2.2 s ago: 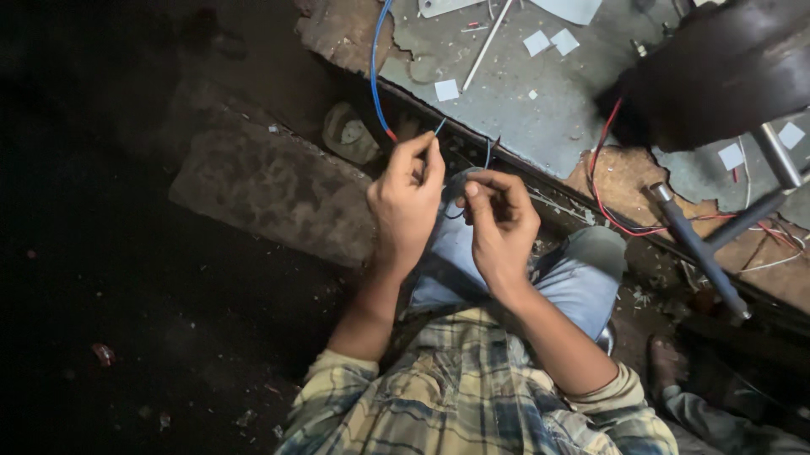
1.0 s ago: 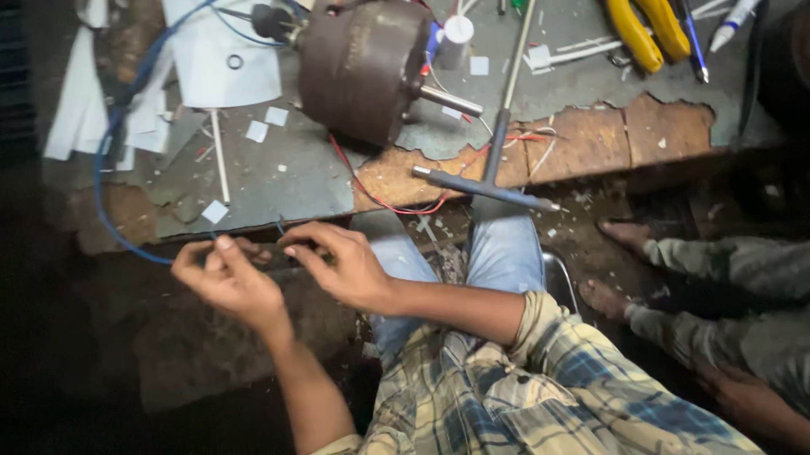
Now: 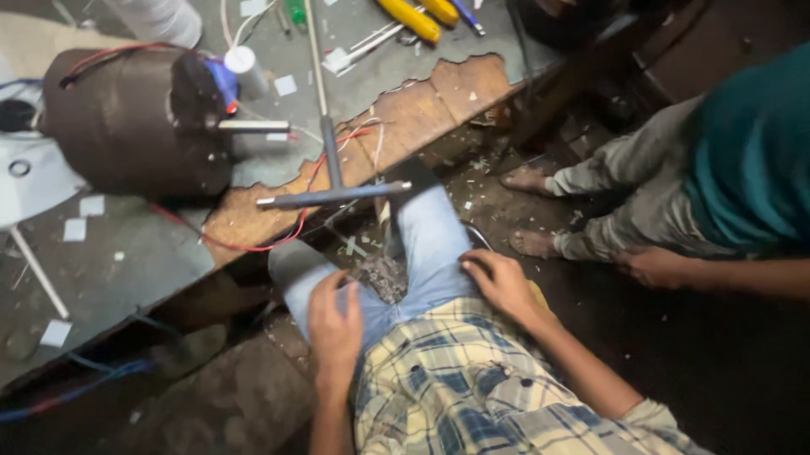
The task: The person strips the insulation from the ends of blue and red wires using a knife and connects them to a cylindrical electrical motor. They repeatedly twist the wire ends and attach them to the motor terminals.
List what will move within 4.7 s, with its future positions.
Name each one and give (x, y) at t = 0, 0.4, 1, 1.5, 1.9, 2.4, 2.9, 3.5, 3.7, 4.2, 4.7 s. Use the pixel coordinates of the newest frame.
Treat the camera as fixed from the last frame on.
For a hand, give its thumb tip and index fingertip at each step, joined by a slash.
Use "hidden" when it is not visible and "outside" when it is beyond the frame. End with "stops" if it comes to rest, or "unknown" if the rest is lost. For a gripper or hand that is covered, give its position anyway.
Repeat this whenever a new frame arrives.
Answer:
dark brown cylindrical motor: (137, 123) (137, 123) (137, 123) (137, 123) (137, 123) (137, 123) (137, 123) (137, 123) (137, 123) (137, 123) (154, 111)
long red and black lead wires: (240, 248) (240, 248) (260, 250) (243, 245) (254, 251) (248, 253) (261, 253) (256, 257) (262, 255) (250, 248) (251, 257)
left hand: (351, 285)/(340, 274) (366, 292)/(359, 280) (363, 287)/(357, 278) (364, 154)/(366, 124) (364, 162)/(369, 133) (370, 154)/(367, 132) (371, 152)/(370, 126) (373, 157)/(375, 132) (373, 158)/(375, 133) (359, 163)/(343, 128) (238, 137)/(65, 141)
right hand: (466, 265)/(464, 257) (424, 266)/(419, 259) (381, 136)/(373, 115) (387, 147)/(383, 126) (385, 153)/(383, 132) (417, 121)/(410, 117) (391, 128)/(393, 110) (397, 143)/(394, 126) (400, 136)/(401, 125) (417, 93)/(415, 89) (280, 130)/(290, 108)

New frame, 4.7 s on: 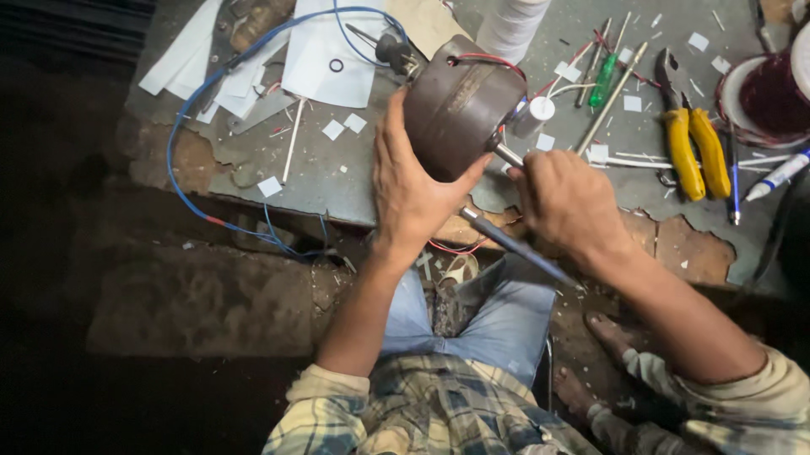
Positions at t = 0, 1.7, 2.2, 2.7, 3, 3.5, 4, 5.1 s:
dark brown cylindrical motor: (462, 109) (431, 80) (432, 132) (442, 137) (443, 139) (446, 141) (445, 140) (422, 106)
left hand: (485, 160)/(395, 87) (393, 89)/(397, 56) (457, 182)/(381, 111) (461, 196)/(387, 133) (459, 197)/(381, 134) (460, 193)/(385, 134) (462, 193)/(386, 130) (428, 183)/(357, 138)

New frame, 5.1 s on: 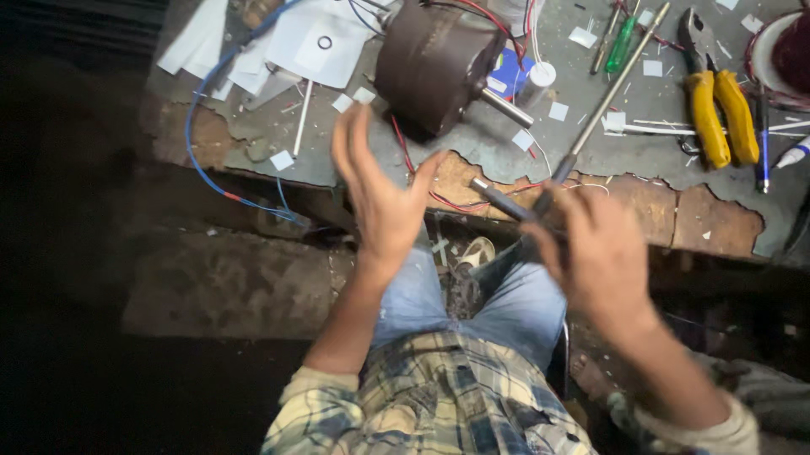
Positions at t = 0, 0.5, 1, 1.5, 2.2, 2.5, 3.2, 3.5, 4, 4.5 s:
dark brown cylindrical motor: (438, 66) (438, 66) (438, 66) (461, 81) (452, 79) (451, 71) (434, 25) (434, 27) (437, 17) (431, 80)
T-handle socket wrench: (563, 171) (574, 158) (601, 128) (581, 72) stops
long red and black lead wires: (453, 209) (466, 228) (396, 148) hidden hidden hidden hidden hidden hidden hidden
left hand: (441, 156)/(369, 108) (443, 236)/(445, 217) (412, 214)/(412, 179) (487, 156)/(402, 83) (489, 173)/(409, 96) (481, 145)/(395, 62) (479, 150)/(394, 69) (471, 179)/(386, 97) (410, 158)/(415, 105) (375, 191)/(377, 149)
right hand: (529, 223)/(553, 181) (561, 223)/(556, 192) (585, 177)/(596, 154) (545, 177)/(552, 158) (520, 172)/(533, 174) (518, 161)/(516, 190) (486, 98)/(491, 73) (489, 94)/(496, 67) (408, 192)/(421, 148) (411, 215)/(458, 158)

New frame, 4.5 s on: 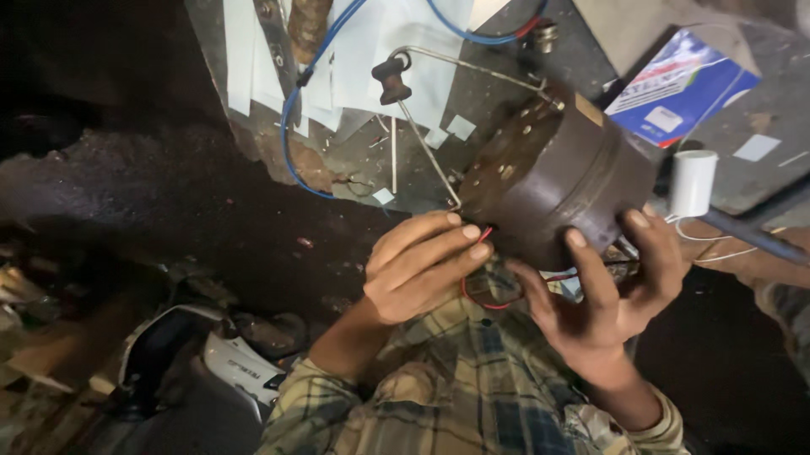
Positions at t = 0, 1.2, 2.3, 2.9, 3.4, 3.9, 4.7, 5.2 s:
dark brown cylindrical motor: (559, 177) (539, 179) (535, 174) (542, 168) (554, 173) (561, 163) (571, 178) (567, 177)
left hand: (480, 257)/(482, 243) (449, 253)/(446, 246) (532, 181)/(510, 150) (534, 187)/(512, 154) (525, 191)/(505, 167) (525, 186)/(501, 155) (529, 150)/(507, 107) (495, 151)/(477, 117)
right hand: (516, 264)/(577, 239) (491, 263)/(534, 248) (546, 177)/(540, 175) (551, 200)/(544, 196) (537, 211)/(534, 214) (538, 226)/(531, 223) (636, 250)/(663, 245) (603, 238)/(636, 219)

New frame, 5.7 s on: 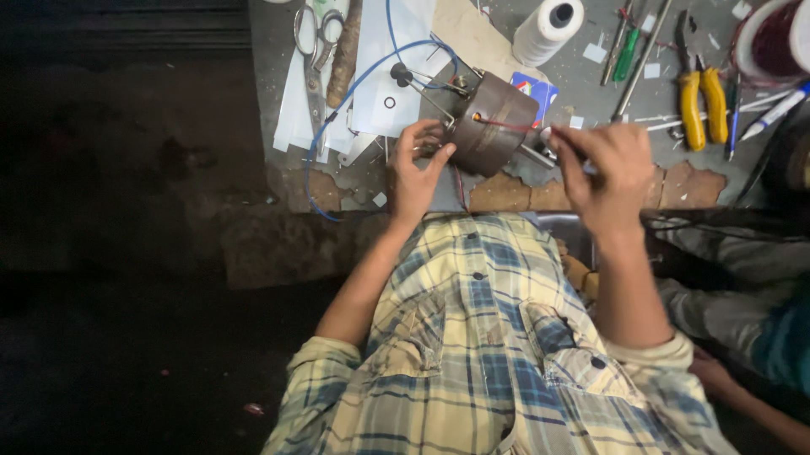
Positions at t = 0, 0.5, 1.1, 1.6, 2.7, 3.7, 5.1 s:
white cylindrical capacitor: (552, 134) (563, 97) (568, 89) (594, 88) (453, 175) (577, 65) (561, 82)
left hand: (454, 143)/(435, 116) (451, 134)/(434, 106) (444, 144)/(429, 120) (477, 173)/(469, 144) (431, 165)/(443, 158) (389, 113)/(391, 105) (367, 204)/(361, 199)
right hand: (554, 139)/(561, 131) (562, 68)/(572, 45) (579, 96)/(604, 70) (600, 104)/(618, 96) (465, 198)/(470, 185) (608, 25)/(622, 13) (485, 190)/(482, 184)

